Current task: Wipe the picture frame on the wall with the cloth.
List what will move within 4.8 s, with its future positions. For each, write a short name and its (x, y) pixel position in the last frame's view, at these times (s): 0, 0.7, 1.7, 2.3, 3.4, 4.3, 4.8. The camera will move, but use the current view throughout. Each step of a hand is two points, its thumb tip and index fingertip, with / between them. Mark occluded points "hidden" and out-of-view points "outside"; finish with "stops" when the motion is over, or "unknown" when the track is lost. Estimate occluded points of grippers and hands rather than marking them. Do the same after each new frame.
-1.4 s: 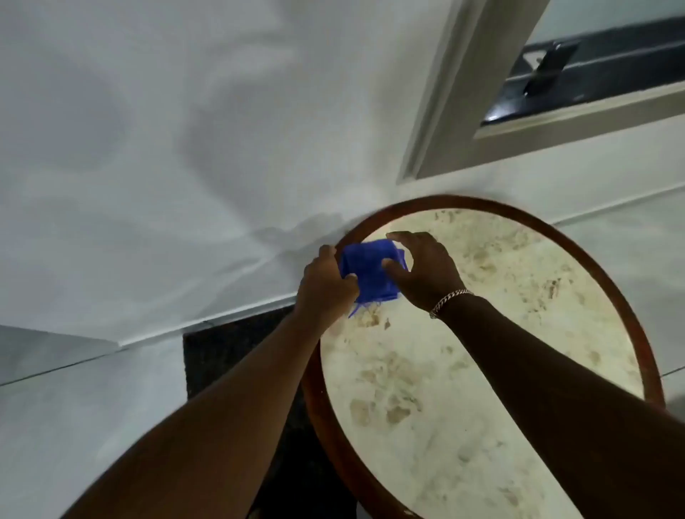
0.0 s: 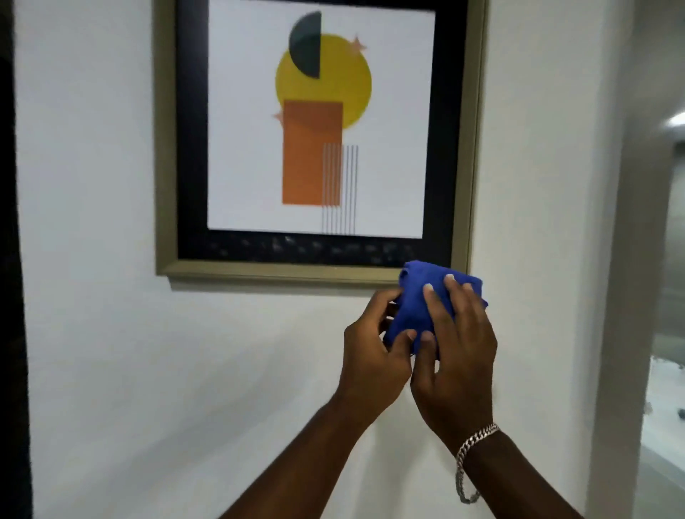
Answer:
folded blue cloth: (433, 305) (407, 265) (395, 273) (392, 269) (380, 269) (331, 261) (314, 260)
left hand: (412, 332)/(411, 295) (332, 201)/(346, 166) (348, 196)/(345, 133) (345, 195)/(342, 134) (314, 198)/(313, 134) (294, 181)/(294, 114) (273, 189)/(277, 125)
right hand: (425, 332)/(434, 286) (386, 279)/(420, 246) (384, 274)/(398, 242) (377, 271)/(399, 239) (349, 264)/(387, 227) (294, 256)/(335, 221) (278, 248)/(325, 212)

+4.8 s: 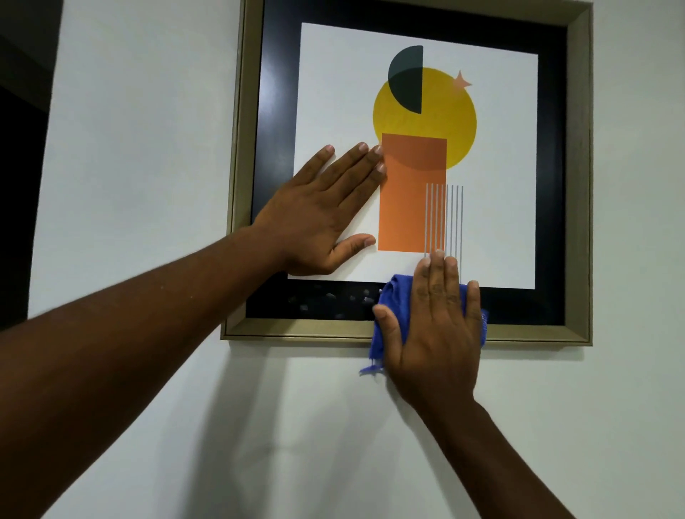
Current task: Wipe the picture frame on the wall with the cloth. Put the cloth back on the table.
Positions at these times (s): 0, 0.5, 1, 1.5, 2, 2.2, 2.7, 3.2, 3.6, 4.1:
folded blue cloth: (425, 321) (382, 319) (342, 322) (317, 320) (313, 331) (354, 341) (380, 339) outside outside outside
left hand: (373, 234)/(380, 162) (363, 228)/(368, 153) (358, 215)/(365, 146) (359, 184)/(367, 127) (355, 201)/(359, 146) (338, 229)/(341, 176) (383, 373)/(339, 342) outside outside outside
right hand: (381, 306)/(430, 261) (317, 313)/(373, 259) (273, 313)/(349, 254) (226, 304)/(307, 241) (266, 351)/(293, 318) (350, 356)/(345, 315) (403, 362)/(433, 326) outside outside outside

